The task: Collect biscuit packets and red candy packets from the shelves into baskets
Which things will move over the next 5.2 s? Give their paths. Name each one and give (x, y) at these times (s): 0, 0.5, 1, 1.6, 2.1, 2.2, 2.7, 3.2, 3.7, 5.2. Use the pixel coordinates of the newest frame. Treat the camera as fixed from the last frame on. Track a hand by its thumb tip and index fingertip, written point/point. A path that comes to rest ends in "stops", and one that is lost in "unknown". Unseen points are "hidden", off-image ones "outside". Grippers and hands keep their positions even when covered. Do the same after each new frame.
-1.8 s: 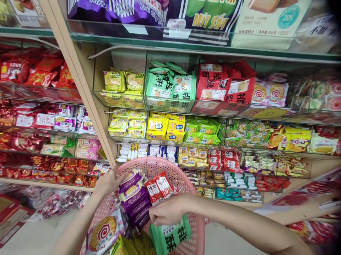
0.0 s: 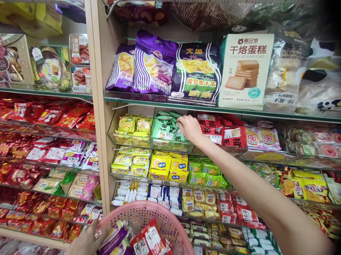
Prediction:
pink plastic basket: (145, 232) (144, 233) (146, 235) outside outside outside outside outside outside outside
green biscuit packet: (164, 128) (164, 128) (163, 129) (165, 128) (164, 231) outside outside outside (172, 254) outside
left hand: (104, 235)/(104, 227) (106, 234)/(105, 227) (106, 226)/(101, 221) (107, 227)/(100, 225) (113, 226)/(103, 224) (113, 226)/(103, 224) (113, 228)/(101, 226) (108, 231)/(98, 230) (109, 230)/(99, 227) (113, 226)/(103, 224)
right hand: (179, 122)/(177, 124) (172, 122)/(173, 129) (164, 132)/(169, 128) (167, 127)/(173, 124) (167, 231)/(170, 227) outside/(170, 254) outside outside (175, 249)/(167, 236) outside

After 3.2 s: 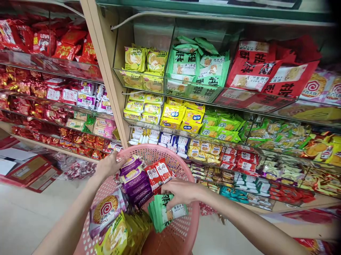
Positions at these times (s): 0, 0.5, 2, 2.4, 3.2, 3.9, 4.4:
green biscuit packet: (172, 208) (176, 175) (175, 203) (172, 203) stops
right hand: (167, 212)/(165, 200) (179, 173)/(173, 165) (182, 207)/(173, 192) (180, 199)/(172, 190) outside (160, 253)/(173, 247) (156, 244)/(167, 231)

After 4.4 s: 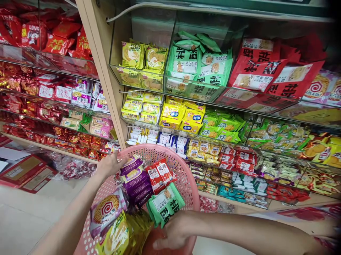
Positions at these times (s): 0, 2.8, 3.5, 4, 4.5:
pink plastic basket: (141, 205) hidden hidden hidden (151, 160)
green biscuit packet: hidden (204, 38) (201, 33) (206, 36) (218, 32)
right hand: (155, 249)/(166, 234) (222, 48)/(216, 56) (212, 37)/(208, 44) (216, 41)/(215, 45) (235, 29)/(233, 35)

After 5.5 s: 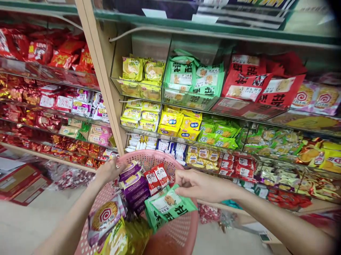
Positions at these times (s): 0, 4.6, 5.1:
green biscuit packet: hidden (190, 51) (200, 48)
right hand: (179, 193)/(184, 192) (195, 60)/(192, 51) (210, 49)/(207, 50)

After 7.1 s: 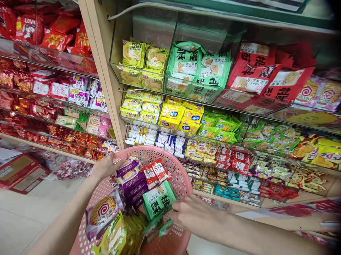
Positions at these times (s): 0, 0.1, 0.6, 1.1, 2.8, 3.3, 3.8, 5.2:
pink plastic basket: (136, 205) (136, 205) (137, 201) (143, 180) hidden hidden hidden (138, 203)
green biscuit packet: hidden (164, 225) (156, 226) hidden hidden hidden hidden hidden
green biscuit packet: hidden hidden hidden hidden (190, 35) (189, 38) (193, 30) (157, 240)

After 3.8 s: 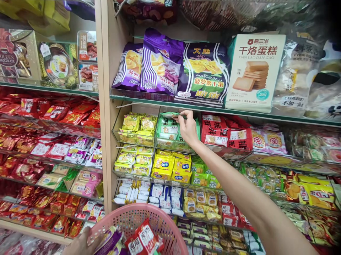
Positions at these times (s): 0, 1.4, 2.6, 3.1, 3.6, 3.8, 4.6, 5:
pink plastic basket: hidden outside outside outside (155, 248) (152, 244) (146, 243) (145, 246)
green biscuit packet: (172, 115) outside hidden hidden hidden hidden hidden hidden
right hand: (181, 116)/(180, 115) outside outside unknown

